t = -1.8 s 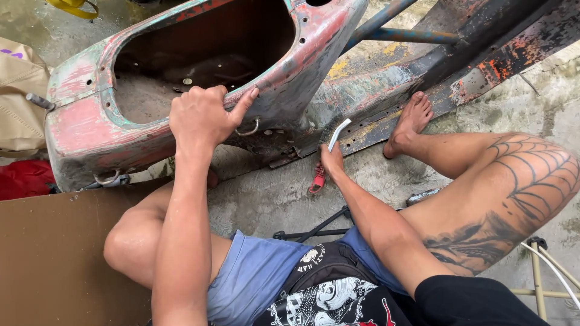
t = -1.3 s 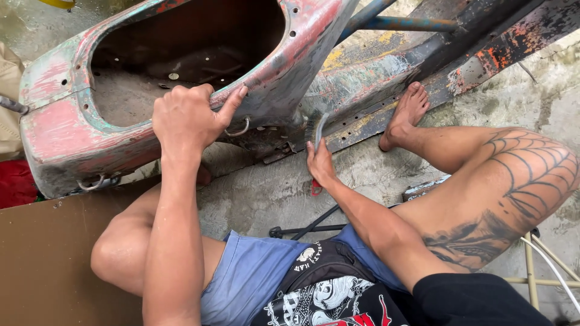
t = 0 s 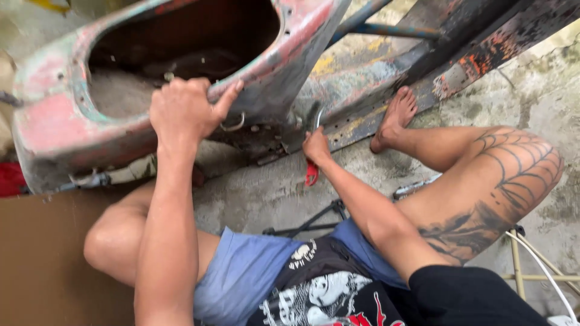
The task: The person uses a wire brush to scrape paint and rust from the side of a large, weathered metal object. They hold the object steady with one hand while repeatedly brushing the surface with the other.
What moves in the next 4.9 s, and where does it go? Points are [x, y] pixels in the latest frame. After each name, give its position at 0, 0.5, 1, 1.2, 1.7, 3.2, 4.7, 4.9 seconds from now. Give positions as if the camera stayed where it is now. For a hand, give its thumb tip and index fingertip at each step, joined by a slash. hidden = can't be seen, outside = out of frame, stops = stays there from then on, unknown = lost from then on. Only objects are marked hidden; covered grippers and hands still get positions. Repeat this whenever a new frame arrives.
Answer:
wire brush with red handle: [314, 145] [312, 151] [305, 151] [303, 146] [300, 151] [289, 160] stops
right hand: [309, 133]/[318, 132] [307, 141]/[312, 141] [293, 140]/[302, 143] [295, 131]/[299, 137] [293, 137]/[300, 141] [282, 148]/[288, 150] [289, 145]/[294, 148] [287, 143]/[293, 146]

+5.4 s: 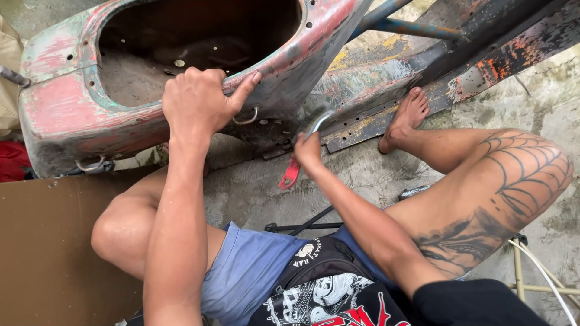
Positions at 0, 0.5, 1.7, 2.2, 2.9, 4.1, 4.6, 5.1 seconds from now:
wire brush with red handle: [303, 148] [302, 148] [301, 148] [304, 146] [295, 151] [302, 149] [301, 148] [293, 155]
right hand: [301, 133]/[306, 136] [300, 133]/[303, 137] [295, 133]/[303, 136] [299, 130]/[306, 133] [291, 135]/[297, 139] [296, 136]/[304, 138] [297, 133]/[302, 135] [282, 142]/[292, 144]

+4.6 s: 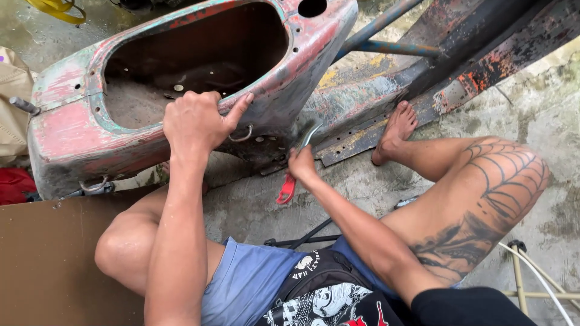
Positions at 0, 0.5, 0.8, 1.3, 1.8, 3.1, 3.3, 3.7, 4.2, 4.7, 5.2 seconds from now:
wire brush with red handle: [296, 163] [289, 169] [294, 164] [297, 162] [290, 171] [295, 161] [293, 162] [285, 167] [290, 161] [294, 159] [301, 154]
right hand: [292, 149]/[297, 150] [278, 158]/[288, 159] [292, 149]/[296, 151] [294, 146]/[302, 151] [286, 156]/[290, 160] [293, 146]/[298, 149] [291, 147]/[298, 149] [283, 153]/[288, 156] [289, 146]/[293, 149] [294, 144]/[300, 147] [298, 141]/[305, 142]

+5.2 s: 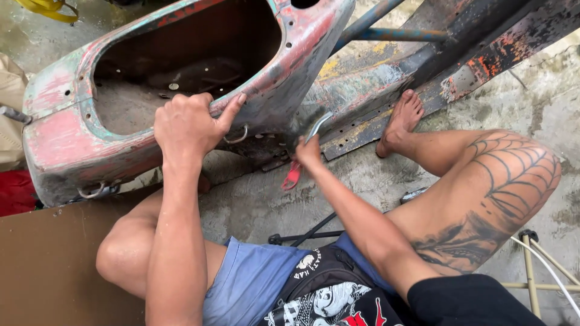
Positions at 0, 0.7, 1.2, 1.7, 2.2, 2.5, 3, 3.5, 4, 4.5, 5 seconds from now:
wire brush with red handle: [303, 149] [298, 158] [297, 159] [296, 160] [288, 163] [293, 163] [287, 162] [287, 157] [286, 159] [292, 165] [291, 165]
right hand: [299, 137]/[307, 137] [294, 146]/[299, 148] [294, 148]/[307, 146] [292, 146]/[302, 144] [278, 155]/[293, 152] [291, 148]/[298, 149] [285, 147]/[288, 151] [285, 144]/[286, 145] [286, 147]/[289, 150] [284, 155]/[292, 153] [282, 156]/[294, 153]

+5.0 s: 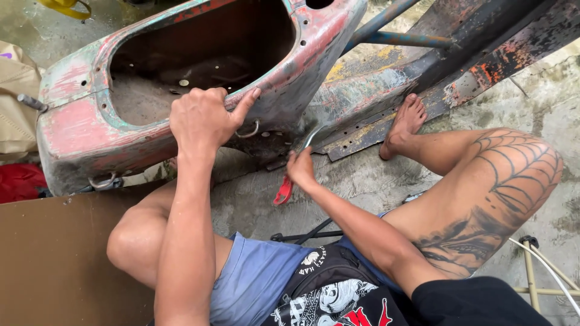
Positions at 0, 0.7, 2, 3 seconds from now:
wire brush with red handle: [295, 165] [293, 192] [325, 157] [355, 138]
left hand: [256, 95]/[221, 110] [257, 94]/[221, 107] [318, 154]/[330, 148] [313, 157]/[311, 158]
right hand: [287, 155]/[299, 153] [281, 182]/[293, 180] [318, 165]/[315, 138] [391, 100]/[374, 109]

